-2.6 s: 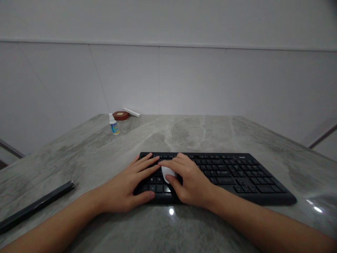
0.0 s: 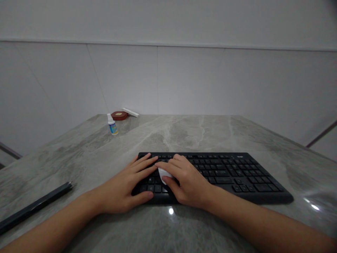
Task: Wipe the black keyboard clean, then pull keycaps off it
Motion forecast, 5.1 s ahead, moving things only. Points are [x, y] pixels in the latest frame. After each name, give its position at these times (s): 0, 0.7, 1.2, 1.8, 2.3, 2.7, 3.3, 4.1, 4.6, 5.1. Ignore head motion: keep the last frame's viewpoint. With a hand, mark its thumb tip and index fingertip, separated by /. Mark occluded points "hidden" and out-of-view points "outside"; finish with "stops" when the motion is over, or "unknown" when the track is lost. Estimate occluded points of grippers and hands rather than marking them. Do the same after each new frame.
folded white cleaning wipe: [164, 174] [164, 174] [166, 174] [168, 173] [168, 171] [167, 173] [166, 174] [173, 175] stops
right hand: [165, 178]/[156, 169] [165, 178]/[155, 168] [167, 176]/[158, 167] [167, 175]/[159, 166] [168, 174]/[160, 165] [167, 175]/[159, 165] [166, 176]/[159, 165] [173, 177]/[165, 164] stops

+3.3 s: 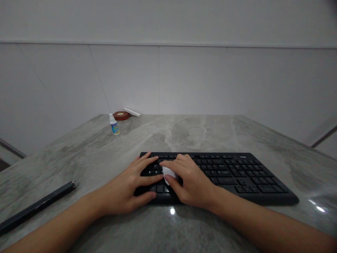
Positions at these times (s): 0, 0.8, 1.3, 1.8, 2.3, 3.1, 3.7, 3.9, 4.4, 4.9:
folded white cleaning wipe: [168, 174] [176, 175] [174, 176] [174, 175] [173, 177] [177, 171] [181, 174] [180, 175] [182, 172] [181, 177]
left hand: [152, 193]/[166, 177] [152, 191]/[169, 183] stops
right hand: [168, 176]/[161, 165] [175, 177]/[168, 164] [173, 177]/[165, 166] [173, 177]/[166, 166] [173, 177]/[165, 167] [174, 177]/[167, 166] [181, 175]/[172, 165] [179, 177]/[171, 167] [180, 176]/[172, 166] [181, 181]/[171, 172]

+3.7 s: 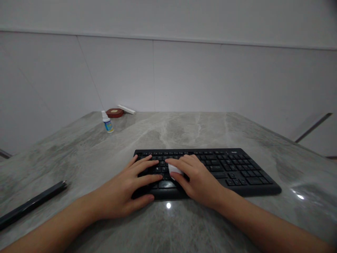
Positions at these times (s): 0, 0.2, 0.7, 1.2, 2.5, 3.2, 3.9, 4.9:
folded white cleaning wipe: [174, 170] [174, 171] [176, 169] [175, 173] [174, 174] [172, 178] [182, 171] [183, 168]
right hand: [174, 171]/[166, 161] [173, 173]/[165, 163] [174, 172]/[166, 162] [174, 176]/[165, 168] [173, 176]/[166, 167] [172, 179]/[163, 172] [182, 172]/[173, 164] [181, 173]/[172, 163]

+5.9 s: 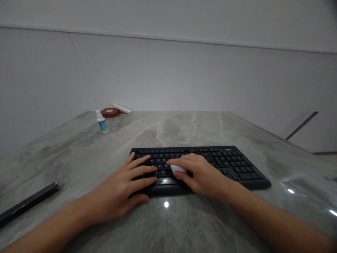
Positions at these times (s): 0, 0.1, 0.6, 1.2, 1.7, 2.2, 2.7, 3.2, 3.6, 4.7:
folded white cleaning wipe: [178, 169] [180, 164] [191, 156] [184, 168] [184, 170] [186, 171] [186, 164] [185, 169] stops
left hand: [146, 195]/[159, 181] [145, 194]/[160, 182] [141, 192]/[164, 190] stops
right hand: [177, 170]/[169, 161] [178, 169]/[170, 159] [190, 160]/[185, 153] [186, 168]/[178, 167] [187, 169]/[178, 171] [189, 169]/[180, 173] [188, 167]/[181, 163] [187, 169]/[181, 168] [185, 169]/[179, 169] [188, 167]/[180, 168]

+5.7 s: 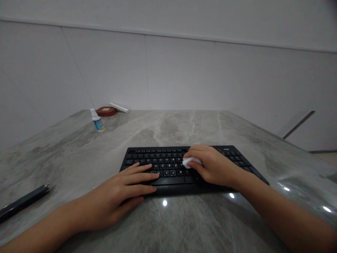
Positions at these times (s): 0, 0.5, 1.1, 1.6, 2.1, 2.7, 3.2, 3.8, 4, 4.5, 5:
folded white cleaning wipe: [190, 162] [185, 170] [185, 170] [188, 167] [191, 166] [195, 169] [195, 166] [197, 160] [195, 168] [201, 160] [201, 167]
right hand: [188, 163]/[183, 164] [185, 168]/[180, 169] [186, 169]/[181, 171] [186, 168]/[182, 168] [189, 167]/[185, 166] [192, 170]/[189, 171] [190, 168]/[189, 169] [192, 161]/[190, 161] [191, 168]/[190, 168] [196, 161]/[195, 161] [197, 168]/[196, 168]

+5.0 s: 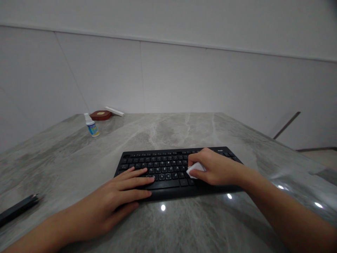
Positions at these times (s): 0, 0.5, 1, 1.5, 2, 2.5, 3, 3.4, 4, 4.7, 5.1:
folded white cleaning wipe: [195, 169] [195, 169] [195, 166] [194, 166] [194, 166] [195, 169] [191, 171] [189, 170] [192, 190] [218, 138] [213, 145]
right hand: [191, 170]/[190, 170] [191, 171]/[192, 171] [191, 167]/[192, 169] [190, 168]/[191, 169] [191, 168]/[192, 170] [191, 172]/[191, 173] [187, 172]/[187, 174] [185, 172]/[185, 173] [194, 195]/[192, 194] [214, 136]/[218, 140] [209, 142]/[213, 146]

